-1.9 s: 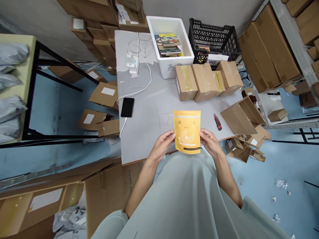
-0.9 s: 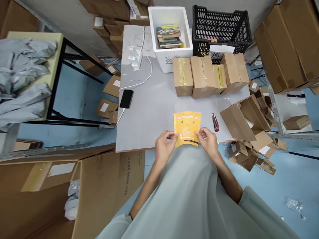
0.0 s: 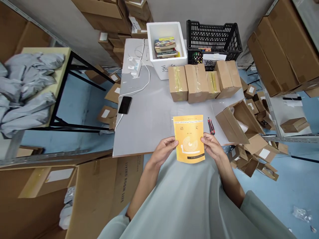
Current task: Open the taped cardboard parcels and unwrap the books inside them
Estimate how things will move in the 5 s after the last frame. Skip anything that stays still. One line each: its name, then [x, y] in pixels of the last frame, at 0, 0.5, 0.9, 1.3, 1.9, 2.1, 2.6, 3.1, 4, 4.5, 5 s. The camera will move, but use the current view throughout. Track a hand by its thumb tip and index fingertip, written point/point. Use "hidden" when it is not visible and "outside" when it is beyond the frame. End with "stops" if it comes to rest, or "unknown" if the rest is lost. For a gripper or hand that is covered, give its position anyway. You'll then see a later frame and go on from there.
yellow paperback book: [189, 139] [192, 135] [189, 129] [184, 132] [185, 130] [185, 129] [180, 132] [167, 136] [152, 141] [148, 146] [151, 145]
left hand: [179, 141]/[181, 143] [187, 139]/[186, 131] [186, 132]/[186, 135] [173, 128]/[177, 128] [177, 131]/[177, 128] [177, 131]/[177, 128] [170, 133]/[173, 130] [153, 137]/[161, 133] [139, 144]/[144, 137] [137, 148]/[146, 142] [142, 148]/[148, 142]
right hand: [200, 138]/[197, 140] [194, 136]/[193, 138] [185, 141]/[183, 138] [194, 133]/[195, 131] [193, 131]/[196, 132] [192, 130]/[197, 133] [184, 128]/[189, 133] [171, 128]/[176, 135] [152, 145]/[155, 144] [153, 148]/[158, 146] [153, 149]/[166, 135]

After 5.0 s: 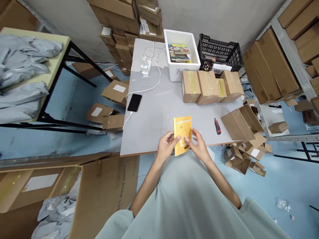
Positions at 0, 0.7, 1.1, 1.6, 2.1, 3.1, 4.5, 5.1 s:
yellow paperback book: [182, 135] [185, 140] [185, 135] [184, 135] [183, 132] [201, 121] [207, 114] [207, 113]
left hand: [182, 136]/[179, 134] [181, 140]/[177, 142] [176, 135]/[175, 134] [175, 136]/[174, 135] [182, 136]/[176, 135] [202, 124]/[200, 125] [199, 121]/[197, 125] [198, 120]/[196, 123]
right hand: [186, 139]/[191, 128] [197, 137]/[197, 138] [195, 136]/[197, 135] [195, 137]/[197, 136] [185, 144]/[187, 134] [203, 123]/[198, 119] [221, 114]/[201, 113] [218, 112]/[202, 113]

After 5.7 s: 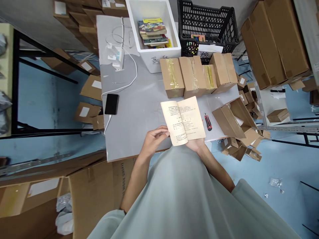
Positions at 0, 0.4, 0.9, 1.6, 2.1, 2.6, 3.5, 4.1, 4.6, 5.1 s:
yellow paperback book: [183, 121] [182, 120] [183, 121] [181, 128] [181, 127] [181, 128] [190, 125] [189, 125] [174, 128] [164, 129]
left hand: [171, 133]/[171, 135] [169, 132]/[169, 134] [170, 133]/[170, 135] [178, 136]/[177, 137] [168, 134]/[169, 137] [168, 136]/[169, 139] [178, 133]/[179, 138] [176, 135]/[172, 143] [155, 139]/[159, 142] [141, 139]/[146, 141]
right hand: [198, 119]/[184, 118] [201, 116]/[185, 118] [198, 118]/[184, 118] [185, 128]/[177, 125] [196, 123]/[180, 122] [197, 122]/[178, 123] [202, 119]/[184, 121] [207, 118]/[185, 119] [195, 121]/[174, 120] [187, 122]/[165, 122]

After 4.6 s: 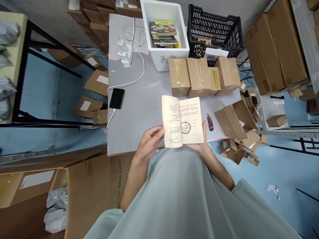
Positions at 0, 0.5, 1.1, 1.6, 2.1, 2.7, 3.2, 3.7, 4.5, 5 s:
yellow paperback book: [182, 121] [179, 122] [180, 123] [184, 122] [180, 123] [177, 113] [172, 78] [169, 27] stops
left hand: [166, 129]/[167, 134] [153, 128]/[155, 132] [155, 127]/[157, 132] [167, 129]/[169, 126] [167, 125]/[166, 123] [169, 121]/[167, 110] [158, 83]/[154, 72] [150, 62]/[146, 58] [190, 129]/[190, 127] [222, 122]/[222, 123]
right hand: [203, 117]/[181, 115] [195, 117]/[173, 116] [195, 118]/[173, 118] [192, 120]/[178, 122] [184, 127]/[182, 124] [186, 119]/[185, 117] [183, 78]/[182, 81] [179, 59]/[179, 60] [222, 154]/[220, 152] [246, 137]/[244, 137]

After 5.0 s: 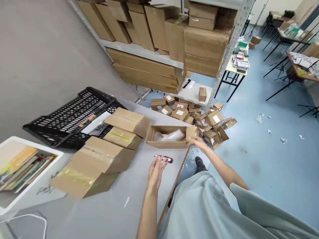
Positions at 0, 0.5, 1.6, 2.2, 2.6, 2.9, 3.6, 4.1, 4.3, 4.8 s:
open cardboard box with wrapping: [170, 136] [183, 122] hidden hidden hidden hidden hidden hidden hidden hidden
long taped parcel with white label: [128, 122] [128, 122] [128, 122] [128, 122] [128, 122] [128, 122] [127, 120] [149, 133] [146, 154] [102, 236]
left hand: [159, 157]/[160, 157] [183, 130]/[182, 131] [180, 151]/[182, 159] [123, 217]/[133, 211] [95, 219]/[112, 214] [102, 183]/[114, 177] [132, 127]/[133, 128] [139, 144]/[140, 141] [127, 158]/[127, 153] outside
right hand: [189, 138]/[189, 138] [201, 129]/[198, 130] [192, 125]/[190, 126] [147, 158]/[148, 158] [149, 151]/[150, 151] [148, 134]/[149, 133] [138, 117]/[140, 116] [158, 133]/[158, 126] [154, 148]/[155, 137] outside

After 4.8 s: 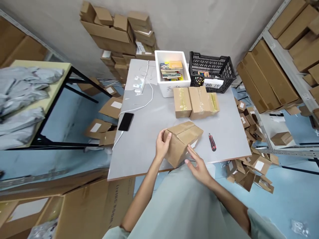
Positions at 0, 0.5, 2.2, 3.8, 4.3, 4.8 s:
long taped parcel with white label: [182, 141] [173, 144] [178, 140] [178, 143] [184, 138] [184, 139]
parcel with yellow tape: [182, 102] [182, 102] [201, 98] stops
parcel with clear tape: [200, 102] [200, 102] [217, 99] stops
small parcel with yellow tape: [213, 103] [213, 103] [230, 100] stops
left hand: [170, 133]/[168, 129] [154, 142]/[154, 136] [197, 106]/[194, 103] [157, 149]/[163, 148] [169, 143]/[167, 138] [165, 148]/[168, 147]
right hand: [185, 161]/[185, 147] [189, 144]/[192, 136] [223, 108]/[230, 109] [200, 141]/[196, 141] [199, 137]/[199, 132] [200, 146]/[199, 142]

